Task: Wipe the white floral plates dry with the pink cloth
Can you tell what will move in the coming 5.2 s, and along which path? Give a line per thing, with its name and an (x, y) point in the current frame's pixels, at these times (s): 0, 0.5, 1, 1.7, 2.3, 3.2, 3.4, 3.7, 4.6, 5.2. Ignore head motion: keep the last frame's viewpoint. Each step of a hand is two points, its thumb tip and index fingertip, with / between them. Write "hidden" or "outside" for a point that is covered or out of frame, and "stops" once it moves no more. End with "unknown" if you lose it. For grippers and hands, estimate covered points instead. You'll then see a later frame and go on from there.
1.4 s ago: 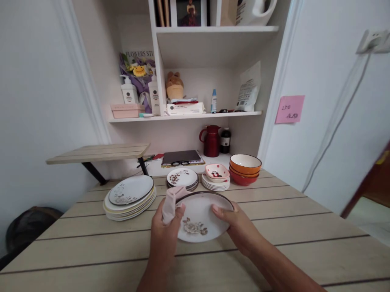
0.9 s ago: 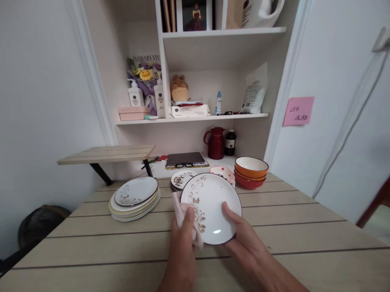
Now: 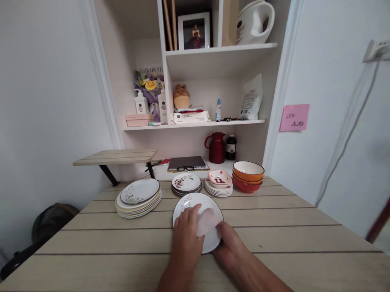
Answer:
pink cloth: (206, 221) (209, 228) (216, 228) (197, 212) (205, 213) (196, 212) (197, 216) (208, 214) stops
left hand: (197, 231)/(202, 207) (208, 244)/(206, 209) (207, 240)/(216, 232) (190, 223)/(199, 214) (207, 231)/(214, 221) (195, 224)/(201, 214) (197, 228)/(202, 220) (210, 232)/(219, 217) (204, 228)/(213, 212) (201, 232)/(209, 218)
right hand: (207, 216)/(200, 214) (210, 214)/(202, 214) (219, 210)/(206, 214) (215, 212)/(199, 211) (214, 210)/(198, 212) (210, 213)/(196, 214) (218, 209)/(203, 211) (215, 209)/(202, 210) stops

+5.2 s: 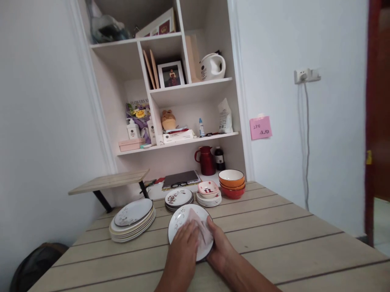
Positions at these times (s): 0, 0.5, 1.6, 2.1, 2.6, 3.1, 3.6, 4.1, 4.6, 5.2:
white floral plate with dark rim: (191, 233) (189, 236) (193, 232) (198, 226) (198, 227) (189, 242) (195, 230) (192, 232) (190, 237) (194, 230)
pink cloth: (198, 225) (188, 218) (192, 223) (196, 225) (197, 226) (198, 223) (201, 230) (186, 219) (194, 219) (202, 230)
left hand: (193, 244)/(200, 229) (185, 233)/(189, 217) (189, 237)/(193, 222) (188, 236)/(192, 227) (190, 241)/(197, 239) (202, 250)/(210, 237) (197, 243)/(204, 237) (183, 232)/(189, 223) (188, 237)/(199, 222) (200, 249)/(214, 236)
right hand: (204, 217)/(191, 220) (202, 216)/(188, 218) (207, 215)/(194, 218) (212, 212)/(198, 213) (211, 211)/(197, 216) (201, 216)/(189, 224) (209, 214)/(194, 219) (205, 214)/(193, 219) (202, 217)/(191, 222) (205, 215)/(194, 220)

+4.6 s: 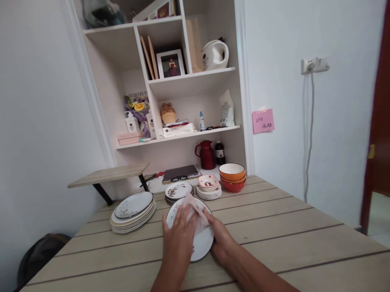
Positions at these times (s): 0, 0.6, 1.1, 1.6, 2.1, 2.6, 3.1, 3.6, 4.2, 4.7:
white floral plate with dark rim: (190, 229) (194, 222) (197, 219) (191, 227) (196, 220) (196, 222) (191, 227) (195, 223) stops
pink cloth: (194, 211) (202, 221) (192, 217) (191, 210) (203, 221) (194, 217) (192, 210) (203, 222) (192, 216) (202, 219)
left hand: (188, 229)/(199, 214) (200, 240)/(213, 228) (190, 230)/(197, 223) (186, 227)/(195, 212) (201, 240)/(211, 229) (188, 230)/(196, 222) (187, 227)/(196, 214) (199, 238)/(209, 229) (187, 227)/(194, 220) (198, 234)/(206, 221)
right hand: (201, 209)/(191, 214) (205, 207)/(194, 212) (210, 207)/(199, 209) (203, 208)/(192, 214) (207, 207)/(195, 212) (208, 207)/(197, 211) (203, 209)/(193, 213) stops

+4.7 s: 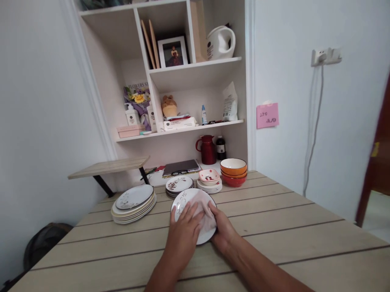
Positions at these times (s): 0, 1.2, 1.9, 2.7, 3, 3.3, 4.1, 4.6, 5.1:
white floral plate with dark rim: (194, 217) (198, 213) (194, 218) (194, 217) (192, 222) (191, 223) (189, 224) (190, 225) (196, 218)
pink cloth: (202, 212) (200, 210) (209, 228) (191, 216) (199, 219) (183, 211) (181, 211) (198, 219) (199, 220)
left hand: (198, 226)/(207, 214) (193, 226)/(207, 220) (205, 240)/(216, 230) (189, 219)/(189, 218) (196, 222)/(198, 220) (182, 215)/(181, 212) (181, 214)/(180, 213) (195, 223)/(195, 217) (196, 224)/(195, 221)

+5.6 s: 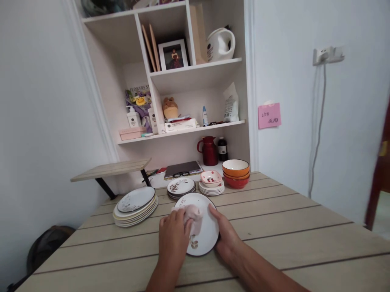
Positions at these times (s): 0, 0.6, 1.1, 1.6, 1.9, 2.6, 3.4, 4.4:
white floral plate with dark rim: (195, 224) (197, 223) (193, 228) (199, 220) (194, 224) (201, 216) (197, 221) (196, 223)
pink cloth: (191, 219) (204, 223) (202, 224) (196, 217) (205, 227) (197, 224) (188, 231) (179, 231)
left hand: (188, 220)/(187, 215) (197, 227)/(197, 206) (197, 227)/(205, 216) (190, 219)/(190, 219) (206, 233)/(215, 223) (202, 231)/(210, 217) (208, 236)/(218, 220) (199, 232)/(209, 215)

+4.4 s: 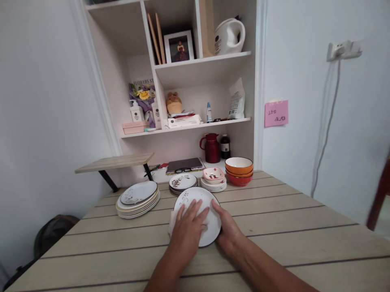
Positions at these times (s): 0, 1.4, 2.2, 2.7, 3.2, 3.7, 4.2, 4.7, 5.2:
white floral plate with dark rim: (197, 217) (197, 217) (200, 216) (195, 221) (194, 226) (197, 219) (193, 226) (198, 218) (195, 223)
pink cloth: (180, 224) (210, 224) (211, 224) (190, 211) (205, 219) (193, 213) (191, 209) (206, 220) (187, 210)
left hand: (200, 226)/(210, 210) (208, 230)/(219, 216) (207, 227)/(217, 215) (184, 215)/(189, 202) (199, 221)/(205, 210) (189, 217)/(193, 209) (186, 215)/(190, 203) (197, 225)/(205, 212) (181, 213)/(186, 205)
right hand: (210, 200)/(199, 204) (211, 201)/(197, 207) (213, 199)/(199, 205) (208, 202)/(197, 207) (206, 203)/(195, 211) (211, 201)/(199, 206) (205, 203)/(194, 209) (212, 199)/(200, 206) (208, 201)/(198, 207)

